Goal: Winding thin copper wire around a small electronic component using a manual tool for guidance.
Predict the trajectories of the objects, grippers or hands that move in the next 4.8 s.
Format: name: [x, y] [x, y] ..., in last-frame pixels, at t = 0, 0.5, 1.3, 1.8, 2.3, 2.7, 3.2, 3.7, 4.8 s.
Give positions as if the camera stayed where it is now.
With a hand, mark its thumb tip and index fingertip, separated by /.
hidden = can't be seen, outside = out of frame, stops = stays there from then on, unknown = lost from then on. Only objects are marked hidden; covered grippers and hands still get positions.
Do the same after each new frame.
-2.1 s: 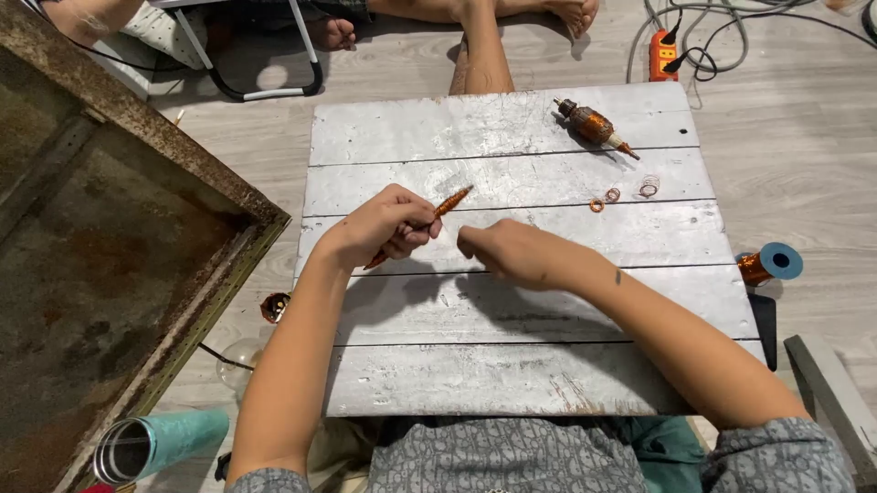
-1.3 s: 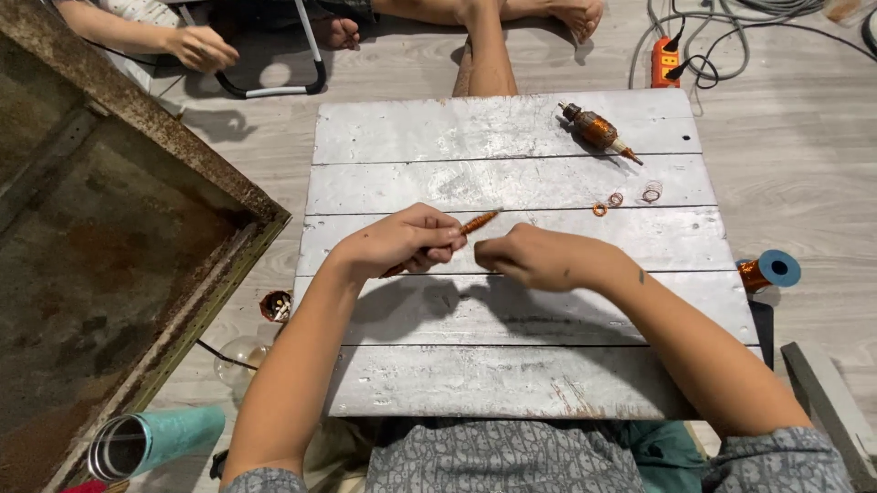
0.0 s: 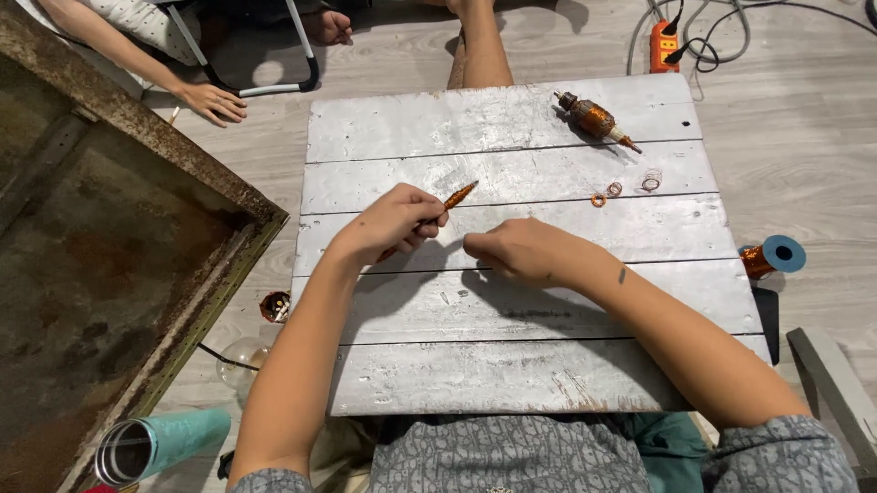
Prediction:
copper-wire-wrapped metal rod: [428, 220] [455, 266] [436, 232] [447, 239] [455, 274] [439, 233] [450, 250] [445, 246] [451, 254]
left hand: [440, 207]/[438, 227] [464, 263]/[456, 285] [440, 225]/[441, 253] [452, 237]/[453, 261] [461, 275]/[451, 301] [447, 226]/[446, 254] [453, 251]/[447, 272] [451, 246]/[448, 268] [454, 253]/[448, 279]
right hand: [485, 251]/[472, 254] [493, 252]/[466, 258] [491, 271]/[471, 272] [479, 259]/[484, 272] [491, 230]/[477, 232] [488, 256]/[467, 251] [488, 259]/[470, 258] [486, 263]/[471, 261] [486, 266]/[472, 269]

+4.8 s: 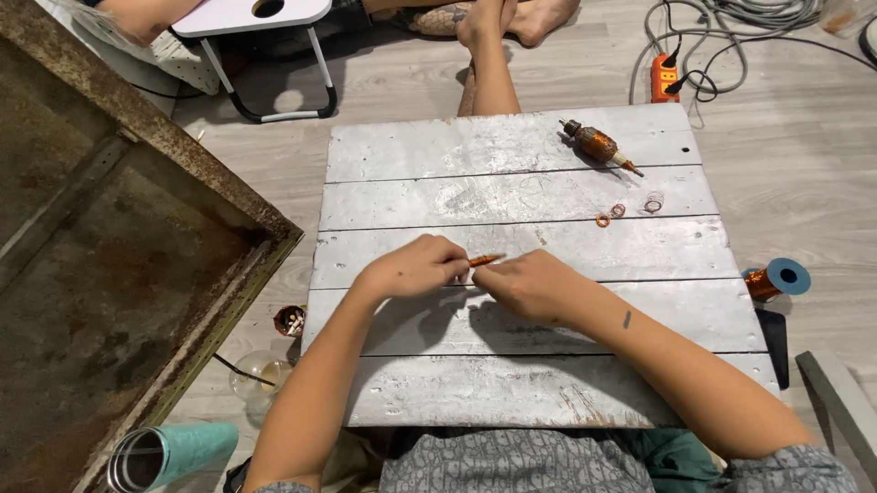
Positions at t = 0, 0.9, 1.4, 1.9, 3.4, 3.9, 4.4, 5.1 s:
copper-wire-wrapped metal rod: [459, 266] [457, 275] [459, 259] [458, 261] [462, 277] [462, 274] [462, 266] [458, 246]
left hand: [462, 264]/[456, 289] [465, 274]/[458, 298] [464, 256]/[460, 281] [463, 258]/[466, 280] [460, 273]/[462, 252] [463, 263]/[465, 244] [460, 264]/[459, 236] [459, 246]/[450, 217]
right hand: [492, 278]/[479, 280] [504, 266]/[474, 260] [495, 261]/[484, 269] [489, 250]/[491, 258] [488, 254]/[484, 252] [481, 270]/[479, 272] [489, 258]/[482, 256] [491, 268]/[491, 275]

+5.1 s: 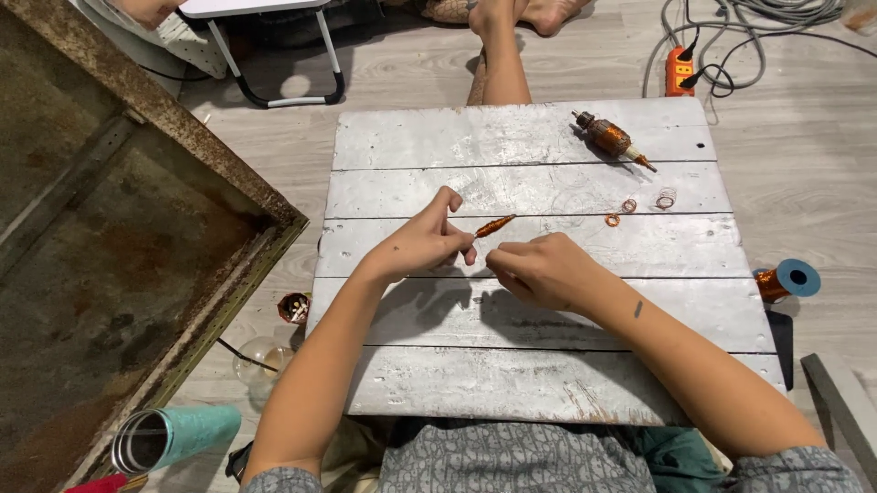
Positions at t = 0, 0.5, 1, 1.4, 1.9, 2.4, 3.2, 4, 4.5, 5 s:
copper-wire-wrapped metal rod: [467, 238] [481, 276] [467, 237] [475, 260] [463, 239] [456, 218] [370, 172] [69, 220] [42, 256] [24, 278]
left hand: [469, 238]/[460, 208] [484, 275]/[484, 241] [468, 234]/[456, 200] [478, 259]/[475, 228] [466, 241]/[473, 256] [469, 213]/[476, 213] [361, 143]/[384, 166] [10, 203]/[58, 198] unknown
right hand: [500, 262]/[500, 269] [508, 248]/[503, 252] [499, 256]/[500, 258] [504, 245]/[504, 247] [498, 254]/[500, 258] [510, 239]/[501, 235] [546, 177]/[514, 144] [559, 106]/[536, 104] [711, 62]/[682, 58] [719, 101]/[710, 84]

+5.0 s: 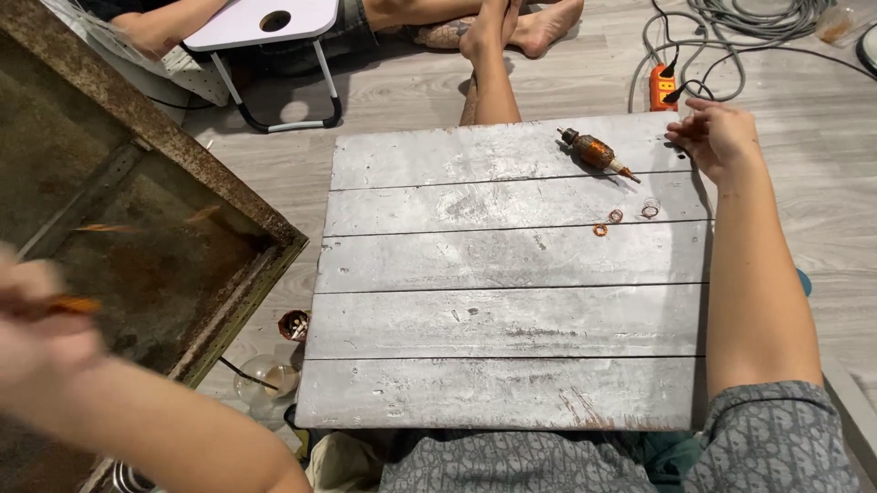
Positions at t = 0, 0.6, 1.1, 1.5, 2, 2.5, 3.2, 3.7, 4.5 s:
copper-wire-wrapped metal rod: [34, 294] [448, 196] [475, 233] [486, 280] [461, 254] [453, 249] [462, 269] [467, 253] [474, 280]
left hand: [6, 298]/[27, 294] [455, 189]/[471, 212] [490, 230]/[494, 233] [489, 281]/[481, 280] [471, 259]/[465, 243] [462, 250]/[459, 242] [470, 276]/[471, 275] [476, 255]/[477, 251] [482, 276]/[477, 264]
right hand: [698, 118]/[690, 101] [567, 172]/[542, 111] [515, 240]/[507, 266] [523, 263]/[504, 260] [499, 270]/[495, 285] [500, 283]/[497, 293] [499, 270]/[483, 262] [500, 272]/[501, 286] [509, 268]/[499, 268]

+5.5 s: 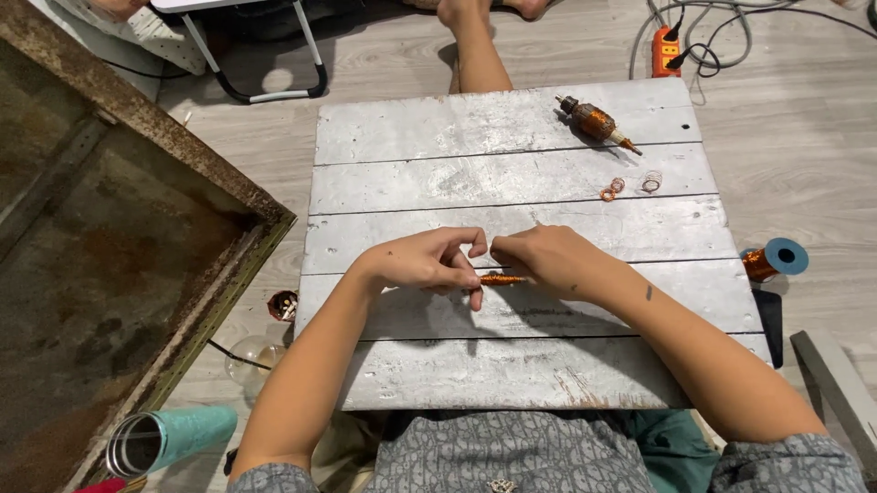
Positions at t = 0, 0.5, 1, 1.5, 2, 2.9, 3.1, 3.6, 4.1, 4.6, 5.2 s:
copper-wire-wrapped metal rod: [470, 279] [451, 225] [466, 255] [472, 260] [465, 275] [440, 205] [404, 179] [326, 163] [285, 156] [206, 154] [79, 155]
left hand: [477, 283]/[472, 261] [457, 228]/[466, 237] [469, 259]/[471, 276] [474, 265]/[468, 287] [476, 270]/[474, 290] [464, 196]/[472, 202] [409, 162]/[427, 168] [293, 127]/[322, 133] [239, 122]/[267, 125] [152, 120]/[187, 124] [20, 108]/[73, 131]
right hand: [515, 259]/[500, 256] [494, 264]/[488, 269] [504, 265]/[491, 262] [503, 261]/[494, 264] [509, 242]/[497, 242] [509, 233]/[498, 230] [525, 212]/[513, 206] [529, 207]/[525, 204] [560, 205]/[554, 201] [571, 186]/[557, 197] [576, 195]/[564, 208]

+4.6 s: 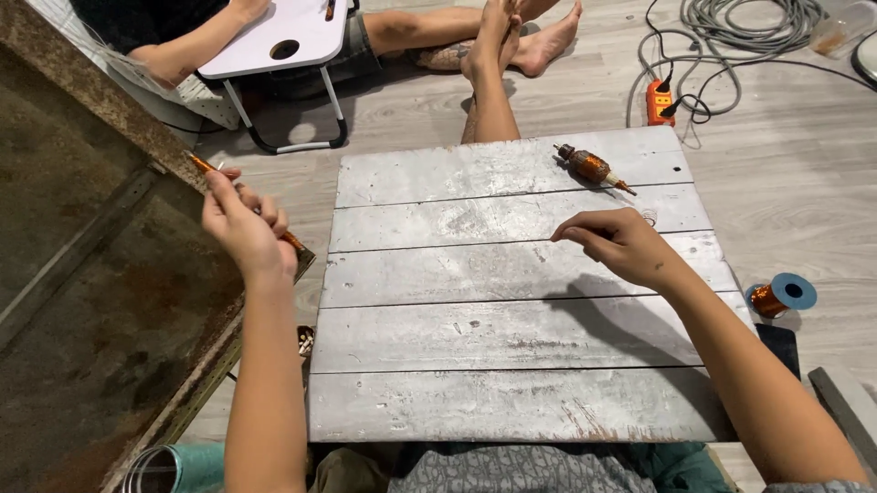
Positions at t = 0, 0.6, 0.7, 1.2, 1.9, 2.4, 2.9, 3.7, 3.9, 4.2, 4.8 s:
copper-wire-wrapped metal rod: [245, 201] [143, 202] [144, 206] [131, 204] [310, 224] [476, 301] [458, 262] [447, 267] [456, 298] [458, 285] [466, 287]
left hand: [204, 173]/[232, 176] [104, 166]/[141, 183] [102, 165]/[140, 183] [89, 173]/[126, 187] [324, 212]/[337, 209] [497, 309]/[481, 317] [474, 262]/[469, 274] [462, 267]/[464, 282] [471, 301]/[476, 316] [471, 290]/[470, 302] [477, 290]/[476, 301]
right hand: [569, 229]/[556, 239] [575, 237]/[564, 249] [578, 237]/[566, 249] [578, 235]/[567, 248] [574, 244]/[563, 178] [507, 290]/[490, 303] [501, 281]/[500, 300] [497, 294]/[492, 312] [499, 294]/[491, 306] [495, 299]/[488, 309] [498, 293]/[490, 299]

